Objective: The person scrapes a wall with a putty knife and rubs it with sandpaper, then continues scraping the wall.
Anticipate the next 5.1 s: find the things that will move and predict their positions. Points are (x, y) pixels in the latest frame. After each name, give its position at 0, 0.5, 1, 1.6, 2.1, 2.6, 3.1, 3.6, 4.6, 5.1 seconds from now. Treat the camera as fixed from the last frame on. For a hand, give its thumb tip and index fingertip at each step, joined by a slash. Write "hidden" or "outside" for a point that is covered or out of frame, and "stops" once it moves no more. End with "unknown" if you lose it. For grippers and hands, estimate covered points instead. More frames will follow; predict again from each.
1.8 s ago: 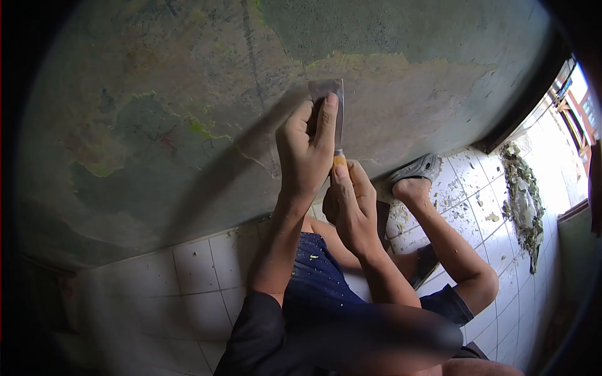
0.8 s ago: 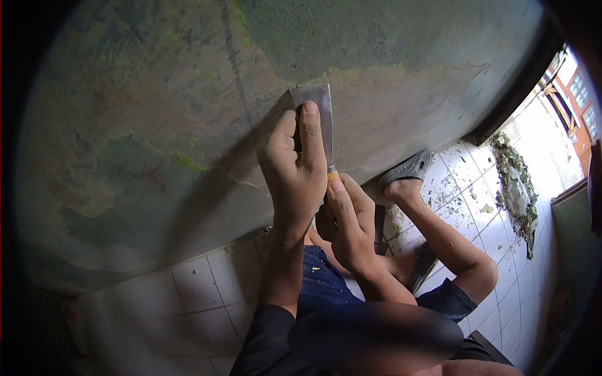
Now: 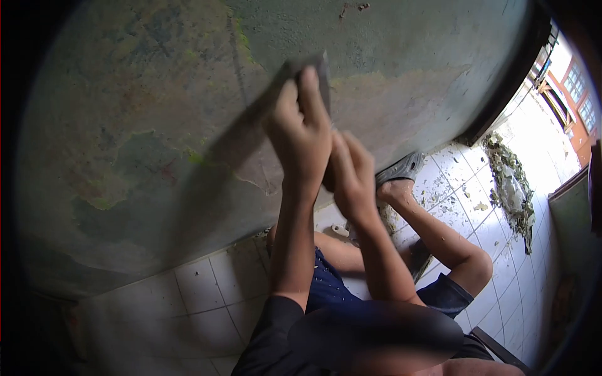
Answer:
putty knife with yellow handle: (325, 108) (335, 146) (337, 137) (335, 139) (345, 116) (342, 125) (340, 136) (349, 131) (343, 124) (345, 123)
left hand: (311, 74)/(312, 99) (321, 115)/(325, 143) (322, 103)/(324, 133) (322, 108)/(324, 136) (330, 80)/(331, 104) (324, 83)/(325, 115) (323, 97)/(326, 122) (331, 94)/(334, 117) (331, 82)/(332, 111) (329, 79)/(331, 111)
right hand: (334, 138)/(322, 154) (341, 171)/(332, 170) (337, 169)/(335, 146) (340, 171)/(338, 144) (352, 149)/(350, 117) (347, 155)/(346, 122) (344, 163)/(339, 134) (351, 157)/(348, 127) (347, 153)/(347, 121) (349, 150)/(350, 117)

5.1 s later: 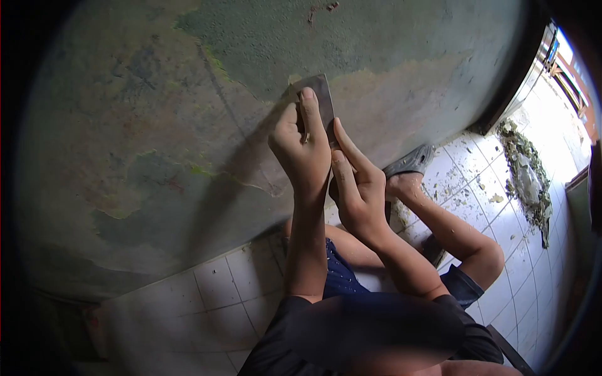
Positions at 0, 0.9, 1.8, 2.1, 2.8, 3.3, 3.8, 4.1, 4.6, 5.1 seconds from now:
putty knife with yellow handle: (329, 128) (326, 132) (323, 126) (321, 121) (317, 123) (319, 143) (318, 147) (299, 138) (303, 141) (283, 124)
left hand: (307, 87)/(316, 116) (299, 92)/(315, 118) (297, 90)/(307, 115) (295, 83)/(308, 108) (288, 85)/(306, 112) (289, 102)/(304, 129) (289, 109)/(303, 135) (267, 102)/(284, 125) (269, 105)/(294, 126) (249, 82)/(270, 109)
right hand: (335, 155)/(335, 121) (334, 157)/(335, 122) (334, 158)/(334, 123) (330, 155)/(330, 120) (327, 157)/(326, 123) (328, 168)/(328, 134) (325, 169)/(323, 136) (312, 171)/(309, 133) (318, 172)/(315, 140) (296, 152)/(295, 113)

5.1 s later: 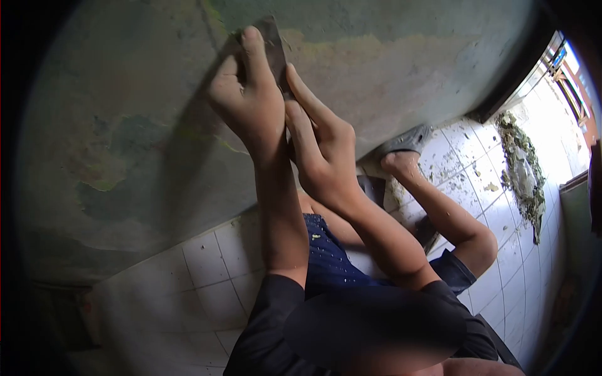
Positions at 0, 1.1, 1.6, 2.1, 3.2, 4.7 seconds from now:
putty knife with yellow handle: (281, 81) (385, 173) (370, 187) (366, 116) outside (345, 188)
left hand: (247, 35)/(267, 66) (381, 182)/(375, 195) (350, 204)/(368, 212) (312, 193)/(336, 202) (312, 199)/(335, 210) (314, 163)/(334, 174)
right hand: (294, 110)/(295, 71) (398, 171)/(419, 141) (367, 205)/(357, 202) (363, 134)/(376, 95) (343, 2)/outside (354, 205)/(361, 194)

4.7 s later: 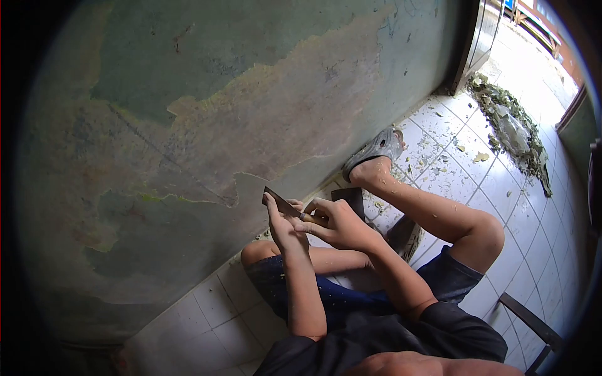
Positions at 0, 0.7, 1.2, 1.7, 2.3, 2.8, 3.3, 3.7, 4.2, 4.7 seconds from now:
putty knife with yellow handle: (293, 211) (323, 209) (314, 216) (308, 216) (303, 217) (297, 215) (279, 211) (272, 206) (282, 204) (275, 217)
left hand: (261, 196)/(285, 200) (311, 196)/(324, 206) (308, 208)/(313, 204) (301, 209)/(306, 203) (291, 207)/(301, 206) (284, 205)/(292, 207) (261, 207)/(266, 209) (267, 201)/(270, 204) (276, 201)/(283, 207) (257, 206)/(268, 217)
right hand: (300, 226)/(309, 213) (324, 224)/(337, 217) (316, 233)/(328, 223) (314, 234)/(321, 223) (308, 238)/(319, 223) (303, 230)/(314, 223) (291, 228)/(296, 228) (282, 223)/(288, 226) (293, 214)/(291, 216) (285, 231)/(287, 224)

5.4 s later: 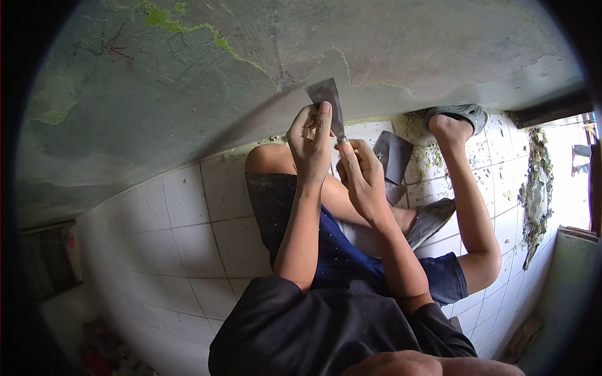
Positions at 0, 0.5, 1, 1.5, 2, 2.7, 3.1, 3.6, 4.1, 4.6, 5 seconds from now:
putty knife with yellow handle: (338, 127) (316, 130) (313, 130) (312, 130) (303, 130) (303, 130) (302, 123) (305, 130) (306, 129) (306, 128) (305, 120)
left hand: (326, 104)/(332, 119) (308, 108)/(308, 132) (307, 108)/(308, 125) (302, 108)/(310, 124) (293, 108)/(301, 121) (290, 108)/(297, 126) (288, 98)/(301, 113) (292, 107)/(298, 125) (291, 105)/(301, 123) (292, 105)/(301, 124) (287, 99)/(301, 116)
right hand: (342, 149)/(339, 153) (317, 147)/(314, 154) (313, 147)/(309, 153) (314, 159)/(316, 147) (305, 156)/(309, 146) (302, 157)/(305, 143) (308, 149)/(309, 132) (306, 156)/(309, 144) (310, 153)/(315, 140) (310, 154)/(313, 139) (313, 148)/(317, 132)

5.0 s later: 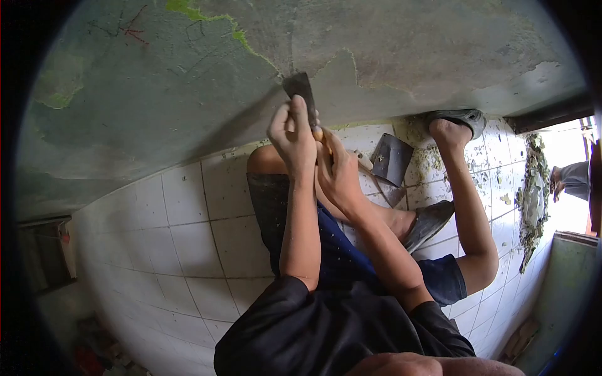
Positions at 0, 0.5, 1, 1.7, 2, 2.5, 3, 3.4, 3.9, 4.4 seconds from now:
putty knife with yellow handle: (312, 118) (314, 130) (314, 131) (315, 130) (318, 130) (318, 129) (320, 125) (318, 128) (312, 129) (313, 125)
left hand: (296, 96)/(308, 114) (302, 108)/(310, 123) (303, 108)/(308, 124) (304, 108)/(310, 126) (307, 107)/(314, 127) (306, 107)/(314, 127) (305, 105)/(316, 123) (304, 107)/(314, 128) (300, 106)/(307, 124) (299, 102)/(308, 123)
right hand: (319, 146)/(323, 130) (316, 155)/(320, 142) (316, 154)/(320, 142) (317, 155)/(321, 141) (319, 155)/(324, 141) (321, 154)/(326, 138) (327, 150)/(329, 136) (323, 153)/(327, 138) (315, 154)/(319, 139) (316, 150)/(320, 132)

